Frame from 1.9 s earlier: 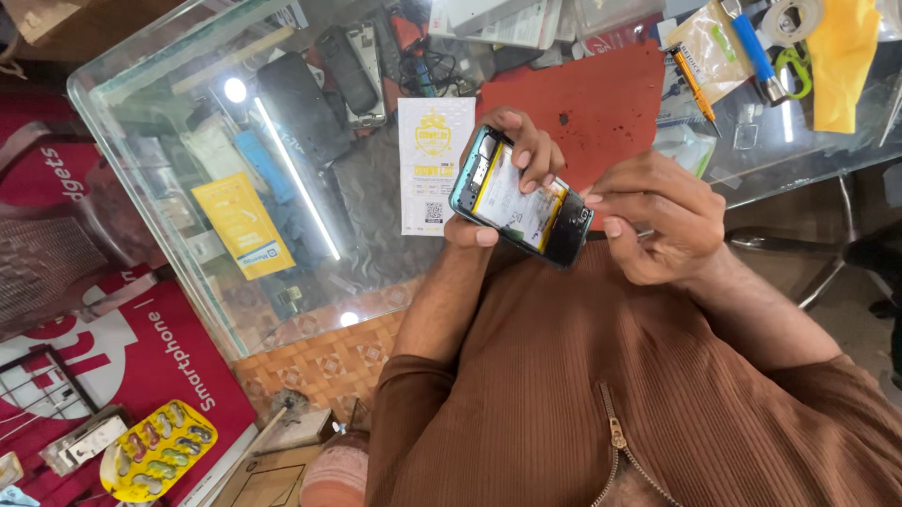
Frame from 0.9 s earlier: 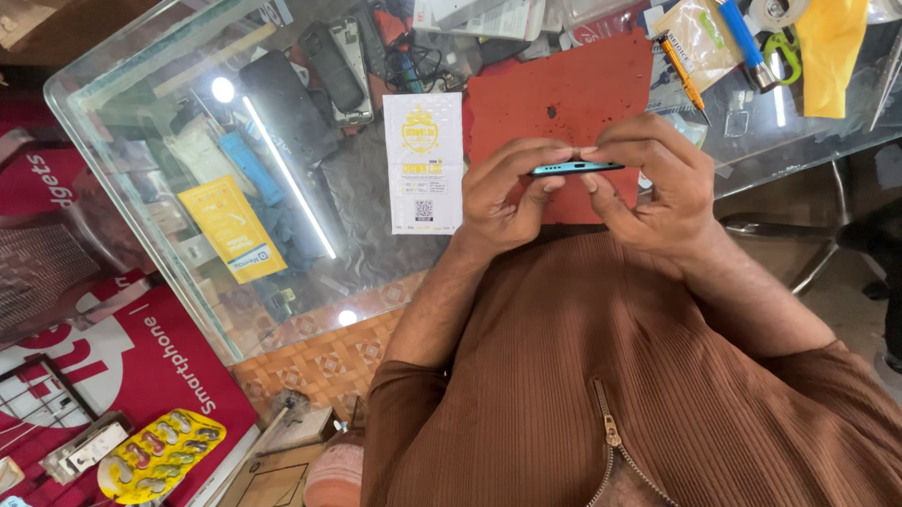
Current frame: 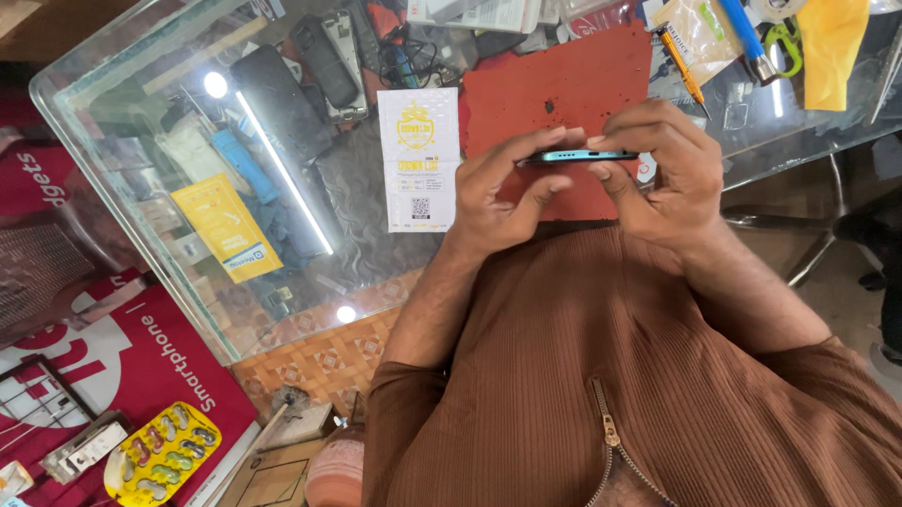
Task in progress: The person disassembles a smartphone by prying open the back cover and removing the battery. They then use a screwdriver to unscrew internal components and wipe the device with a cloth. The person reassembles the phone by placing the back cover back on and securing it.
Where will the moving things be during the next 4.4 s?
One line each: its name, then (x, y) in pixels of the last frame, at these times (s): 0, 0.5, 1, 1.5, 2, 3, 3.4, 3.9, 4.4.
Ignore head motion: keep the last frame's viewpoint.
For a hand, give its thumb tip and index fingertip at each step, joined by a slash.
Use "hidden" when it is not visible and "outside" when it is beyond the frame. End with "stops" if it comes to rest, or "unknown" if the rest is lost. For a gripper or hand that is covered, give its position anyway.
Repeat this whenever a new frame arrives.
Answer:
teal smartphone with exposed battery: (581, 156) (599, 163) (579, 158) (526, 184) (503, 195) (510, 171) stops
thin white plastic pry card: hidden hidden (533, 162) (515, 185) (490, 197) (525, 152) (529, 149) stops
left hand: (564, 178)/(557, 134) (559, 166)/(568, 145) (551, 180)/(535, 126) (508, 191)/(499, 178) (487, 202)/(480, 190) (448, 143)/(447, 119) (444, 155)/(439, 121) (441, 156)/(434, 121) (445, 163)/(432, 123)
right hand: (585, 163)/(604, 141) (599, 165)/(611, 146) (613, 161)/(637, 142) (559, 192)/(548, 182) (530, 209)/(501, 194) (561, 206)/(539, 158) (558, 206)/(541, 156) (563, 207)/(540, 157) (576, 204)/(543, 159)

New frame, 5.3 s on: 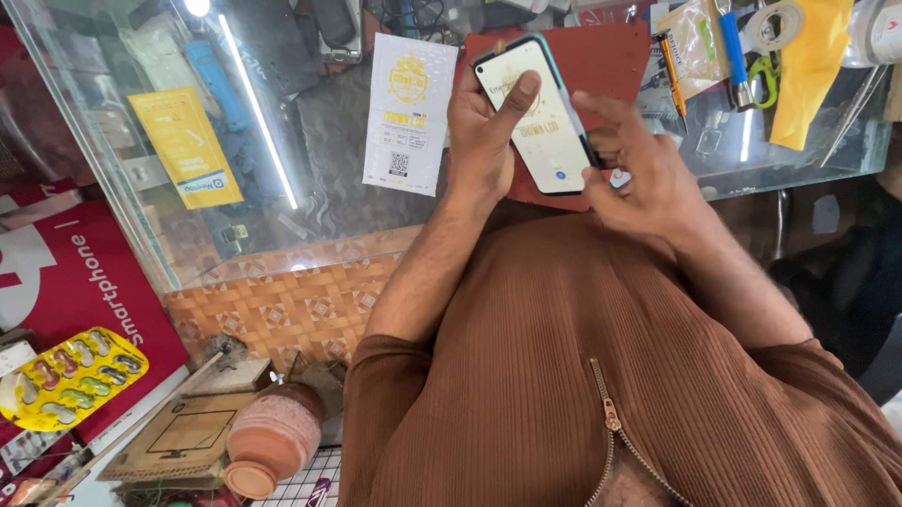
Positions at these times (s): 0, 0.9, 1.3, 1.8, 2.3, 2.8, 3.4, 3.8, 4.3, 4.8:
teal smartphone with exposed battery: (534, 117) (534, 118) (533, 118) (549, 146) (551, 148) (542, 120) (561, 131) (559, 132) (573, 125) (578, 122)
thin white plastic pry card: (572, 114) (570, 116) (567, 115) (578, 148) (583, 153) (564, 113) (554, 130) (554, 130) hidden hidden
left hand: (535, 71)/(518, 35) (535, 68)/(521, 48) (533, 66)/(520, 52) (558, 98)/(541, 66) (562, 105)/(540, 65) (524, 75)/(515, 67) (541, 134)/(538, 115) (545, 131)/(538, 118) (572, 130)/(568, 120) (568, 126)/(570, 119)
right hand: (592, 171)/(590, 95) (588, 178)/(599, 98) (582, 154)/(593, 112) (586, 139)/(586, 139) (592, 142)/(589, 144) (572, 164)/(589, 126) (586, 138)/(585, 118) (578, 135)/(588, 129) (592, 133)/(595, 116) (590, 129)/(596, 123)

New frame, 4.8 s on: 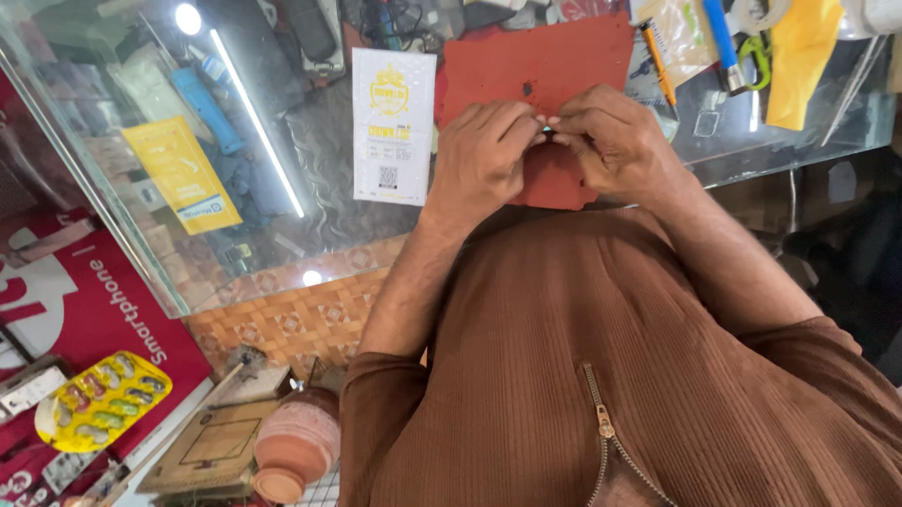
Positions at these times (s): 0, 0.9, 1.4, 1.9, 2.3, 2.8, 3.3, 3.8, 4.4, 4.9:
teal smartphone with exposed battery: (544, 130) (567, 137) (572, 147) (532, 175) (516, 181) (518, 180) (512, 148) (521, 157) (537, 162) (548, 162)
thin white plastic pry card: hidden hidden (563, 147) (527, 180) (518, 193) (518, 188) (518, 143) (531, 142) (547, 141) (564, 139)
left hand: (533, 135)/(534, 128) (585, 139)/(595, 134) (547, 161)/(549, 138) (506, 183)/(501, 167) (499, 192)/(490, 185) (491, 189)/(490, 176) (515, 152)/(506, 137) (520, 152)/(516, 136) (532, 157)/(528, 141) (543, 164)/(538, 148)
right hand: (560, 135)/(563, 129) (614, 150)/(605, 138) (602, 162)/(609, 133) (547, 189)/(543, 165) (538, 188)/(531, 173) (561, 187)/(536, 176) (535, 151)/(531, 139) (539, 148)/(541, 132) (552, 143)/(558, 130) (568, 137)/(578, 132)

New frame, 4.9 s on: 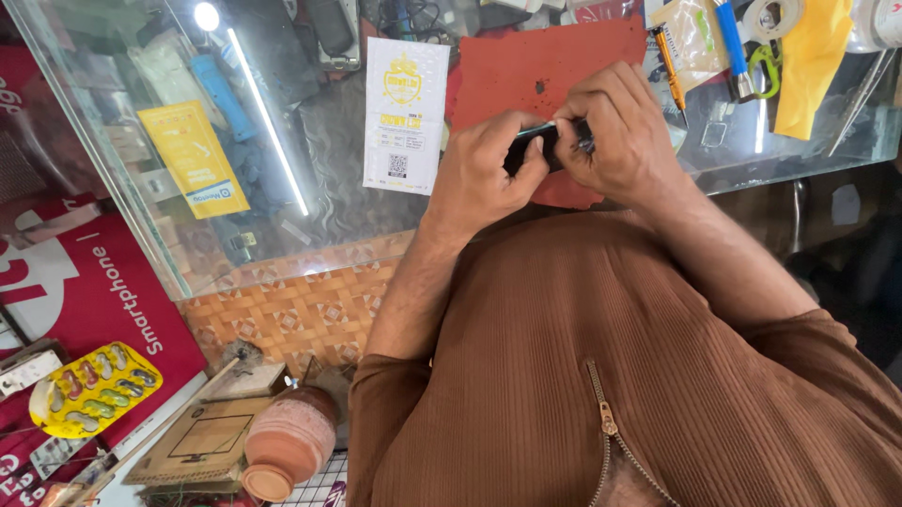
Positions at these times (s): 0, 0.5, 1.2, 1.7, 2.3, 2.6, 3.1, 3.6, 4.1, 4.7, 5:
teal smartphone with exposed battery: (543, 141) (539, 148) (560, 154) (576, 162) (566, 174) (543, 174) (529, 163) (548, 138) (536, 128) (550, 114) (543, 115)
thin white plastic pry card: (559, 120) (574, 121) (620, 130) (698, 102) (673, 105) (660, 106) (627, 123) (634, 147) (624, 142) (634, 124) (630, 131)
left hand: (538, 142)/(533, 126) (547, 148)/(534, 128) (542, 162)/(530, 153) (547, 192)/(537, 172) (527, 192)/(511, 174) (482, 165)/(482, 146) (463, 148)/(467, 130) (521, 148)/(511, 132) (525, 136)/(513, 122) (559, 116)/(557, 102) (558, 116)/(554, 112)
right hand: (563, 118)/(573, 112) (590, 115)/(603, 104) (636, 118)/(651, 116) (720, 90)/(713, 85) (712, 139)/(687, 146) (683, 96)/(674, 94) (650, 105)/(662, 88) (582, 145)/(589, 118) (579, 131)/(583, 123) (589, 119)/(600, 106) (587, 114)/(602, 114)

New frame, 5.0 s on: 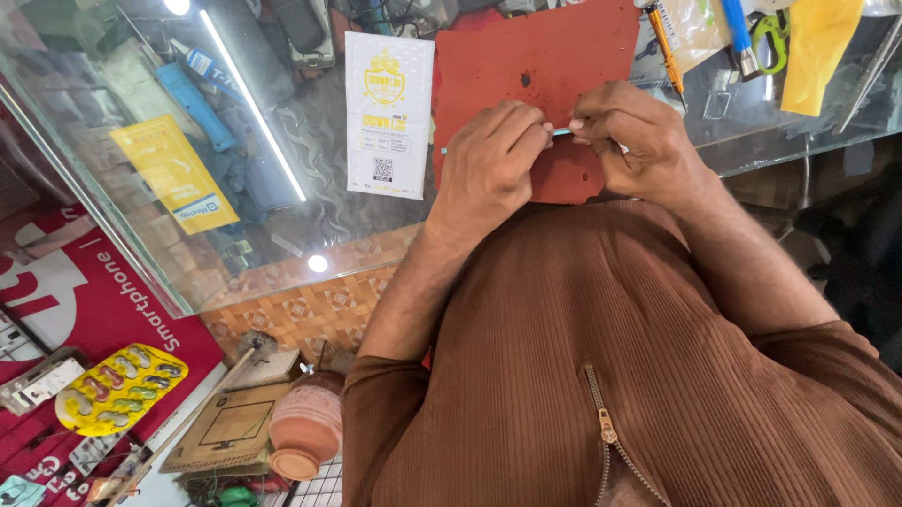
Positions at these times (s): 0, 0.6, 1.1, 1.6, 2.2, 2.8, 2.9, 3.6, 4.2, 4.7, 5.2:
teal smartphone with exposed battery: (528, 137) (527, 137) (532, 144) (532, 150) (534, 149) (540, 149) (540, 149) (536, 152) (536, 156) (536, 150) (536, 146)
thin white plastic pry card: (620, 148) (639, 144) (650, 149) (642, 153) hidden hidden hidden (630, 161) hidden hidden hidden
left hand: (544, 140)/(539, 138) (562, 141)/(553, 123) (564, 149)/(554, 136) (562, 156)/(558, 143) (567, 152)/(563, 138) (570, 153)/(569, 139) (570, 153)/(569, 137) (563, 152)/(568, 136) (559, 155)/(569, 146) (560, 152)/(569, 143) (559, 148)/(566, 138)
right hand: (575, 130)/(590, 132) (620, 140)/(602, 126) (620, 155)/(604, 138) (617, 164)/(601, 145) (619, 181)/(592, 148) (625, 178)/(602, 146) (623, 173)/(604, 144) (621, 170)/(604, 149) (607, 182)/(619, 165) (616, 188)/(611, 151) (623, 170)/(603, 136)

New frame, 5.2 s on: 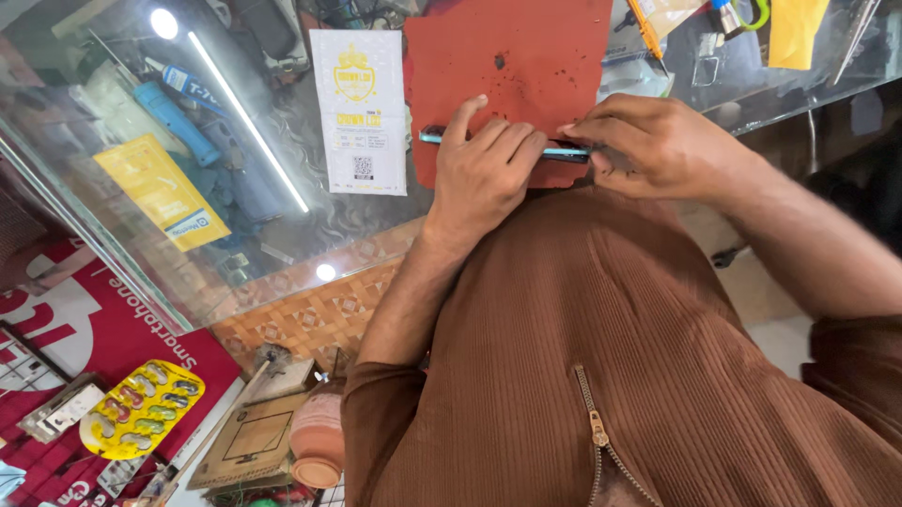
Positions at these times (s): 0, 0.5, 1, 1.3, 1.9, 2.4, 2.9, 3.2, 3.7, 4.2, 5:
teal smartphone with exposed battery: (505, 144) (506, 148) (527, 138) (532, 148) (533, 175) (532, 184) (543, 182) (544, 189) (550, 194) (552, 198) (549, 202)
left hand: (529, 144)/(535, 133) (534, 150)/(530, 148) (559, 147)/(509, 60) (539, 110)/(514, 49) (533, 127)/(510, 81) (525, 144)/(506, 119) (530, 164)/(512, 130) (532, 180)/(517, 150) (545, 198)/(526, 168) (546, 202)/(528, 182) (546, 202)/(524, 181)
right hand: (597, 162)/(573, 129) (581, 142)/(570, 121) (593, 121)/(580, 86) (595, 68)/(583, 41) (586, 125)/(586, 86) (589, 146)/(584, 104) (588, 178)/(585, 121) (587, 189)/(589, 133) (596, 202)/(599, 144) stops

